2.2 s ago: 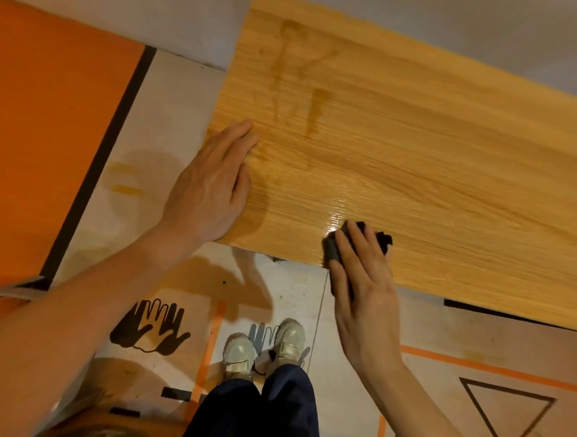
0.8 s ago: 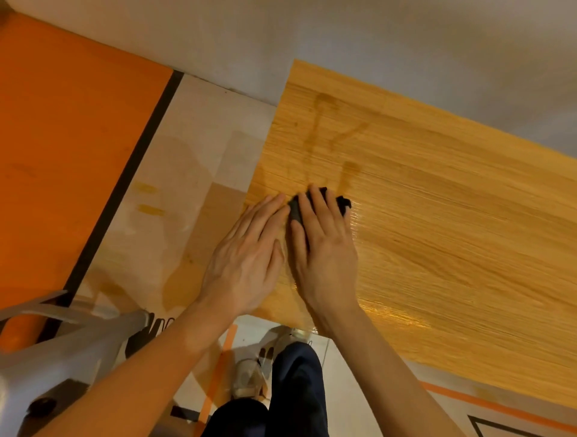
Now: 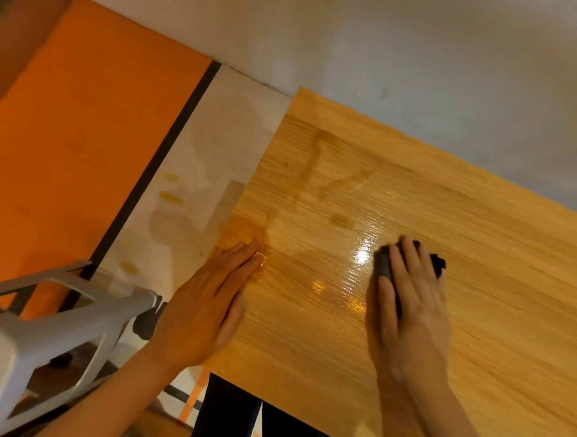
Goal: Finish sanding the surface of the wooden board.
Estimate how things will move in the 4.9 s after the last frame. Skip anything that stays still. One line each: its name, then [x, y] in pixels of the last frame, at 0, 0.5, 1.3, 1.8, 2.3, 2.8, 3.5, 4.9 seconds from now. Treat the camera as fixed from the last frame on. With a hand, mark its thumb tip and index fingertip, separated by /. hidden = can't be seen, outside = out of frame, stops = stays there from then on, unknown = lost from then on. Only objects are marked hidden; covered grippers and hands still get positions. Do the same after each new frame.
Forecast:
dark gray sanding block: [407, 272] [372, 226] [348, 139] [345, 136] [341, 172] [436, 156] [390, 120] [317, 107]
left hand: [245, 291]/[258, 252] [245, 287]/[257, 245] [281, 197]/[290, 162] [283, 196]/[291, 162] [283, 195]/[292, 161] [284, 197]/[291, 162] [284, 197]/[292, 159] [256, 245]/[242, 208]
right hand: [386, 280]/[393, 246] [353, 236]/[357, 206] [332, 139]/[340, 121] [330, 135]/[338, 117] [321, 177]/[335, 152] [419, 149]/[437, 136] [382, 104]/[381, 133] [305, 115]/[304, 92]

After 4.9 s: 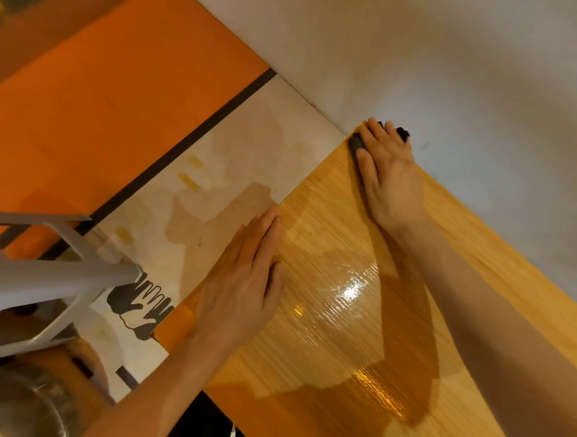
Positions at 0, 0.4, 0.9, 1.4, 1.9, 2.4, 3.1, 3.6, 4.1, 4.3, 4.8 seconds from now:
dark gray sanding block: [377, 144] [349, 143] [335, 148] [337, 147] [353, 153] [371, 199] [344, 214] [308, 176] [303, 175] [242, 250] [271, 270]
left hand: [278, 260]/[274, 218] [278, 258]/[274, 215] [279, 255]/[272, 216] [278, 259]/[274, 216] [226, 290]/[216, 246] [219, 301]/[208, 261] [220, 298]/[211, 258] [219, 296]/[211, 258] [221, 299]/[210, 260] [215, 302]/[200, 264] [244, 425]/[181, 404]
right hand: [364, 149]/[367, 126] [336, 153]/[329, 141] [311, 136]/[320, 163] [321, 135]/[328, 154] [338, 153]/[336, 138] [354, 202]/[355, 177] [324, 209]/[333, 188] [288, 174]/[294, 177] [283, 168]/[298, 177] [216, 253]/[231, 245] [257, 286]/[248, 249]

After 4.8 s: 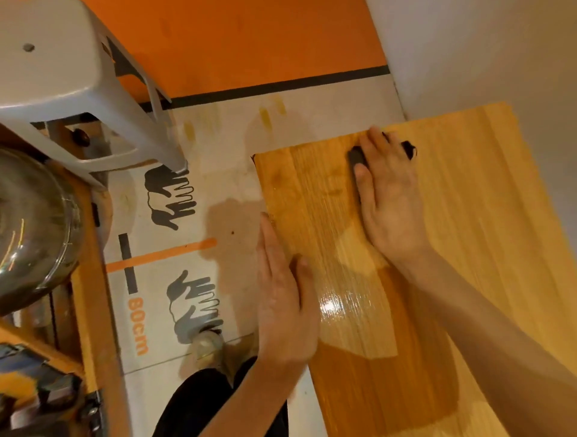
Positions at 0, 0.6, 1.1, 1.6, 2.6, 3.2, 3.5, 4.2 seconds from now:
dark gray sanding block: [379, 162] [348, 186] [370, 191] [368, 156] [298, 160] [291, 217] [265, 164] [278, 170]
left hand: [305, 256]/[263, 211] [316, 256]/[271, 214] [346, 312]/[327, 259] [342, 309]/[327, 259] [328, 304]/[288, 260] [327, 305]/[284, 262] [328, 307]/[289, 261] [329, 309]/[278, 267]
right hand: [363, 165]/[367, 137] [335, 194]/[334, 161] [360, 202]/[355, 169] [359, 161]/[354, 131] [288, 167]/[278, 145] [285, 235]/[268, 213] [252, 159]/[244, 150] [272, 186]/[258, 160]

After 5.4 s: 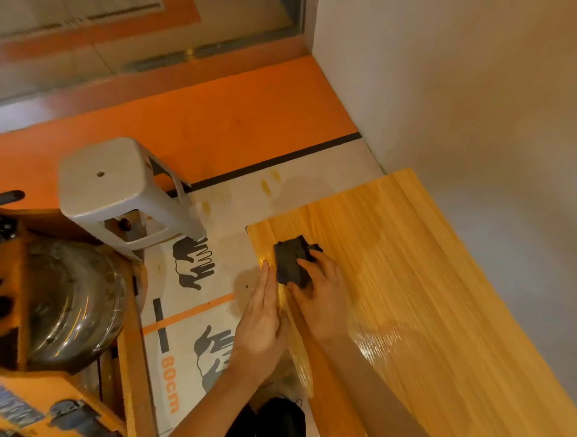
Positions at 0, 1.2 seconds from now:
left hand: [281, 308]/[269, 264] [309, 274]/[312, 258]
right hand: [291, 282]/[299, 259] [348, 414]/[350, 385]

